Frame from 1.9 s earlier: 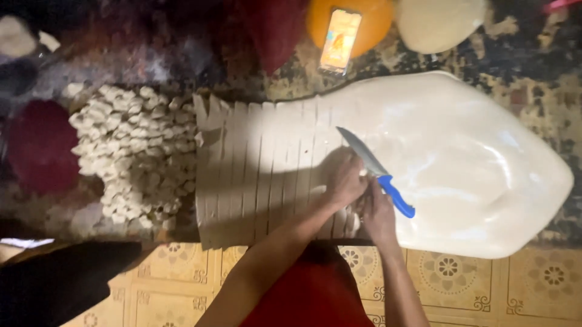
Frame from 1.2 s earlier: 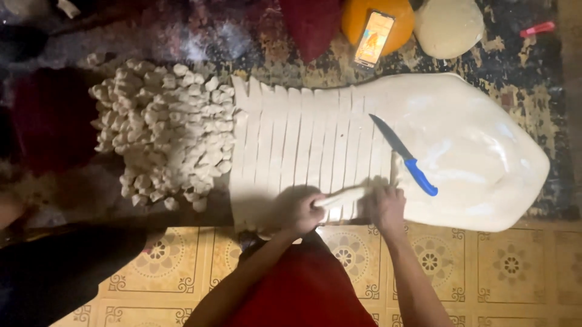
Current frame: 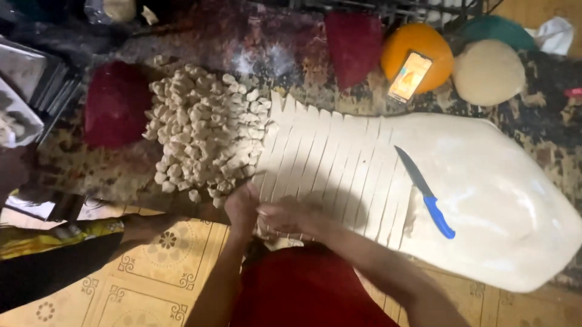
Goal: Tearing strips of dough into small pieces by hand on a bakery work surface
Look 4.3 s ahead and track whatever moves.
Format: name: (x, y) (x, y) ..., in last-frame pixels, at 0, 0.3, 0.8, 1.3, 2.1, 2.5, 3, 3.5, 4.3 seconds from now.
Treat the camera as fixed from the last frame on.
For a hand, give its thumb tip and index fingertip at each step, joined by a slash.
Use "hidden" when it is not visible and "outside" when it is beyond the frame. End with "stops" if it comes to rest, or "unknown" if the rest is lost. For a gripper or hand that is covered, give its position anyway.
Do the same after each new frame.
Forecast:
strip of white dough: (261, 213) (258, 178) (273, 205) (256, 184) (257, 211) (264, 192) (247, 200) (268, 201) (271, 206)
left hand: (249, 184)/(247, 196) (253, 178)/(239, 170) (261, 195)/(255, 210) (244, 159)/(222, 141) (249, 168)/(243, 172) (258, 204)/(256, 203) (231, 149)/(229, 154) (265, 191)/(261, 205) (267, 195)/(267, 203)
right hand: (265, 227)/(260, 217) (256, 198)/(258, 182) (261, 226)/(268, 216) (252, 194)/(257, 197) (262, 213)/(264, 213) (270, 199)/(262, 196) (251, 209)/(248, 204) (264, 215)/(271, 204) (279, 218)/(270, 198)

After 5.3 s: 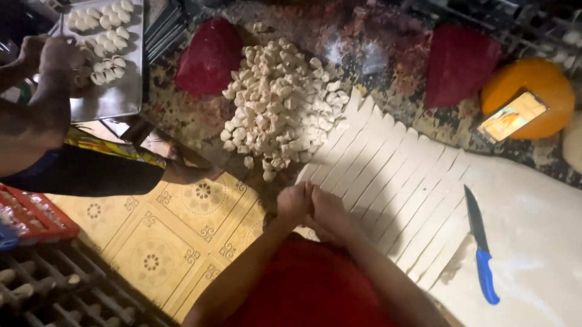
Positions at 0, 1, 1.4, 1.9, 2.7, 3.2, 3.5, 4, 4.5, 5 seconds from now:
strip of white dough: (448, 246) (448, 246) (459, 244) (392, 229) (303, 210) (287, 211) (296, 199) (294, 206) (290, 200) (292, 204)
left hand: (311, 185)/(303, 200) (274, 162)/(280, 156) (332, 190)/(332, 186) (395, 219)/(391, 217) (305, 204)/(303, 205) (274, 189)/(271, 205) (268, 181)/(259, 166) (284, 191)/(280, 208) (287, 200)/(288, 186) (288, 191)/(284, 202)
right hand: (298, 215)/(311, 200) (342, 205)/(347, 199) (447, 245)/(449, 244) (406, 251)/(412, 237) (296, 220)/(301, 213) (282, 223)/(289, 222) (288, 214)/(289, 214) (283, 214)/(288, 209) (285, 222)/(274, 198) (290, 217)/(293, 214)

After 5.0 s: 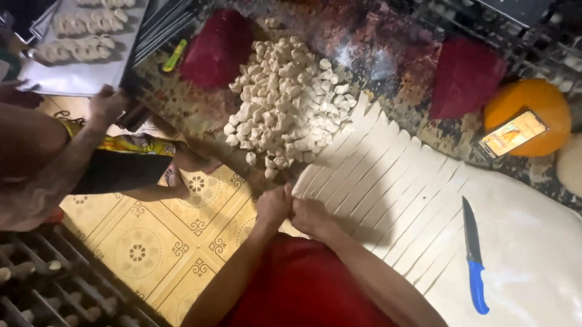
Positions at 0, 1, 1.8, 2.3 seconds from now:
strip of white dough: (293, 200) (292, 192) (299, 195) (304, 207)
left hand: (291, 186)/(286, 197) (284, 161)/(279, 173) (296, 179)/(290, 192) (300, 219)/(307, 208)
right hand: (292, 213)/(295, 210) (283, 198)/(295, 200) (307, 215)/(299, 198) (295, 214)/(299, 215)

